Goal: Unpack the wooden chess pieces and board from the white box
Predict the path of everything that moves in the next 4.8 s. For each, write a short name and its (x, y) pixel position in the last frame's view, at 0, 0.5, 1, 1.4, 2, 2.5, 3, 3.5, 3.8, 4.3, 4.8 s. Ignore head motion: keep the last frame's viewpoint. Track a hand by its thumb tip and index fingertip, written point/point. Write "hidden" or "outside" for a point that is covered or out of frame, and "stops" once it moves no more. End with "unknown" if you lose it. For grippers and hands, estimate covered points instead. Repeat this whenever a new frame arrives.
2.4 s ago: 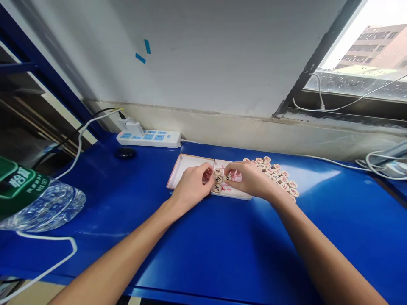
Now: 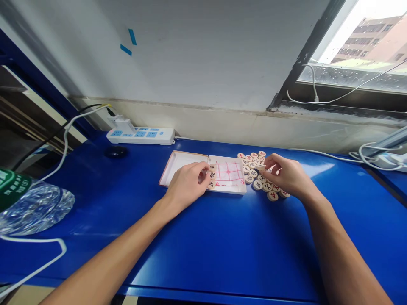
round wooden chess piece: (212, 169) (212, 169) (212, 169) (212, 169) (212, 169) (212, 169) (212, 169) (224, 168) (236, 165) (257, 182) (254, 181)
right hand: (260, 171)/(264, 170) (264, 174)/(261, 170) (264, 171)/(263, 173) (263, 170)/(261, 172) (265, 170)/(261, 171) (250, 186)/(249, 178) (237, 170)/(230, 167) (220, 172)/(217, 168) (234, 167)/(232, 165) (255, 186)/(257, 185) (256, 185)/(252, 184)

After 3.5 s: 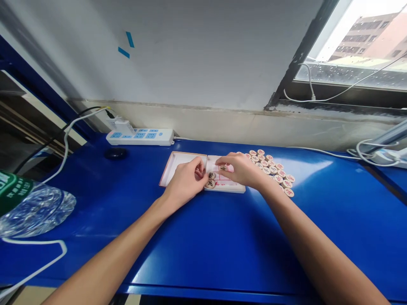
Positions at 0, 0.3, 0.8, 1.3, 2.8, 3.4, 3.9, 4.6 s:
round wooden chess piece: (223, 168) (235, 164) (257, 181) (253, 180) hidden hidden hidden hidden
round wooden chess piece: (211, 176) (211, 176) (211, 176) (211, 176) (246, 166) (249, 177) (248, 177) hidden
left hand: (209, 176)/(203, 175) (209, 175)/(203, 175) (209, 176)/(204, 176) (209, 176)/(206, 176) (206, 177)/(204, 174) (205, 177)/(208, 176) (205, 177)/(209, 180) (197, 172)/(208, 179)
right hand: (220, 171)/(216, 168) (233, 166)/(231, 164) (254, 184)/(256, 184) (256, 184)/(252, 183) (249, 167)/(248, 165) (250, 182)/(251, 178) (249, 181)/(250, 179) (217, 186)/(216, 184)

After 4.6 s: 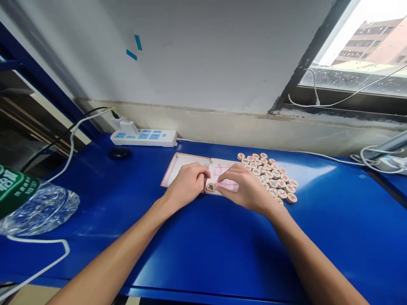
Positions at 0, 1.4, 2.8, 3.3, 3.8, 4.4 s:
round wooden chess piece: (211, 186) (259, 181) hidden hidden hidden hidden
translucent red-grid chessboard sheet: (225, 175) (225, 175) (225, 175) (219, 173) (245, 159) (237, 167)
left hand: (200, 174)/(211, 181) (201, 172)/(207, 176) (218, 191)/(213, 179) (220, 193)/(207, 180) (226, 191)/(220, 167) (228, 162)/(216, 177)
right hand: (220, 189)/(219, 187) (261, 186)/(262, 183) (246, 180)/(245, 179) (223, 176)/(223, 176) (251, 166)/(249, 166) (242, 176)/(239, 159)

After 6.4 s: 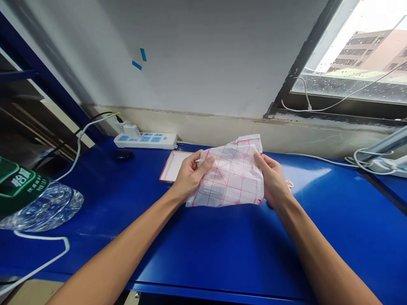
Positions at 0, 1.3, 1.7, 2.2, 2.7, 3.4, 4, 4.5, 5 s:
translucent red-grid chessboard sheet: (229, 174) (226, 169) (229, 177) (233, 174) (266, 178) (284, 189) (277, 188) (281, 187) (281, 187)
left hand: (216, 158)/(206, 168) (200, 148)/(193, 153) (202, 151)/(196, 154) (201, 154)/(197, 140) (230, 171)/(229, 147) (269, 191)/(257, 163) (270, 188)/(258, 164) (236, 163)/(231, 159) (208, 171)/(202, 180)
right hand: (256, 152)/(250, 159) (278, 153)/(285, 138) (293, 147)/(284, 176) (290, 152)/(273, 169) (301, 173)/(296, 149) (299, 181)/(298, 165) (282, 168)/(281, 159) (269, 160)/(275, 175) (243, 172)/(258, 184)

